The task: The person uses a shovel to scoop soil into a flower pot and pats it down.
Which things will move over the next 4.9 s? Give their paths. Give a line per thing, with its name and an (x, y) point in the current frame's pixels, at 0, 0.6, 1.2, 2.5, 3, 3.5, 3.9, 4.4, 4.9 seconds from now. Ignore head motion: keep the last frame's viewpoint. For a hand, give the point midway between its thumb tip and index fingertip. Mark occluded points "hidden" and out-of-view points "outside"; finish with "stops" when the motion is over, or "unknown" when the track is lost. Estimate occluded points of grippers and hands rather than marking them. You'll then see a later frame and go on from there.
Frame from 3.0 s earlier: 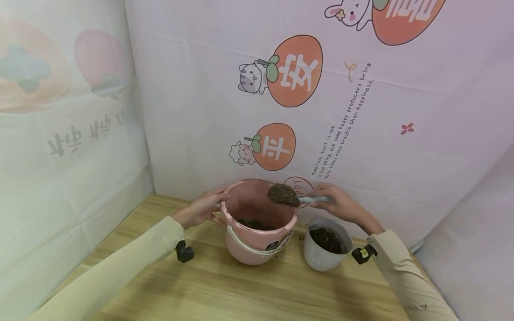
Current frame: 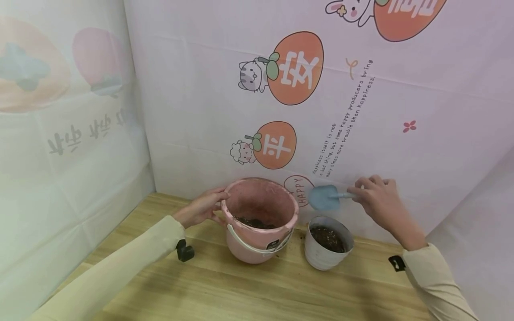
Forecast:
small light blue shovel: (336, 196) (304, 185) (276, 198) (270, 214) (258, 220) (257, 222) (255, 221) (256, 218) (261, 210)
right hand: (356, 196) (323, 183) (293, 191) (277, 205) (271, 218) (269, 223) (267, 221) (271, 214) (279, 207)

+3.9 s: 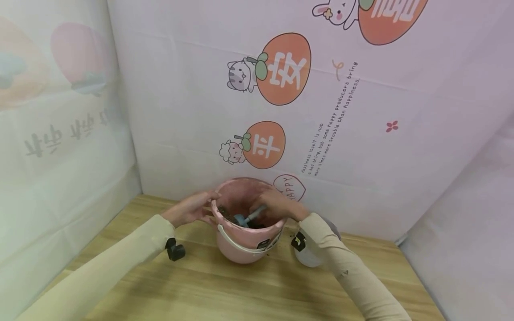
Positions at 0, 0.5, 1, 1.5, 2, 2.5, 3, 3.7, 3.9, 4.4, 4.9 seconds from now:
small light blue shovel: (246, 220) (246, 217) (251, 210) (254, 205) (261, 200) (278, 198) (300, 195) (322, 206) (326, 211) (334, 225) (340, 216)
right hand: (257, 220) (261, 213) (269, 206) (272, 204) (279, 200) (297, 199) (318, 199) (340, 209) (344, 214) (351, 223) (358, 212)

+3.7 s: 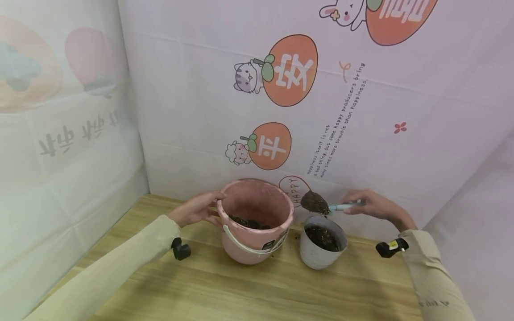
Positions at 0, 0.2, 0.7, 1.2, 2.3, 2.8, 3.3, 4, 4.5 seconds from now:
small light blue shovel: (328, 208) (332, 213) (340, 227) (347, 218) (345, 224) (344, 235) (345, 236) (345, 230) hidden
right hand: (346, 211) (350, 216) (357, 225) (364, 214) (364, 225) (365, 237) (364, 234) (365, 231) unknown

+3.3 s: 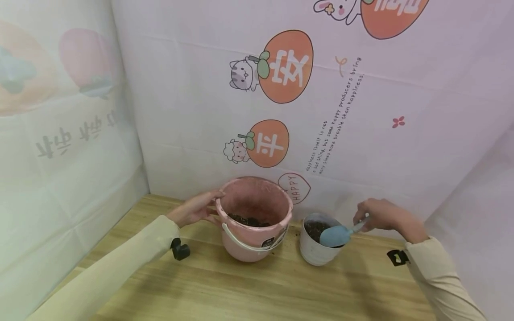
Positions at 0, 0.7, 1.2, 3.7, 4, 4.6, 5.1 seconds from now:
small light blue shovel: (345, 233) (344, 226) hidden hidden (341, 213) (321, 194) (298, 190)

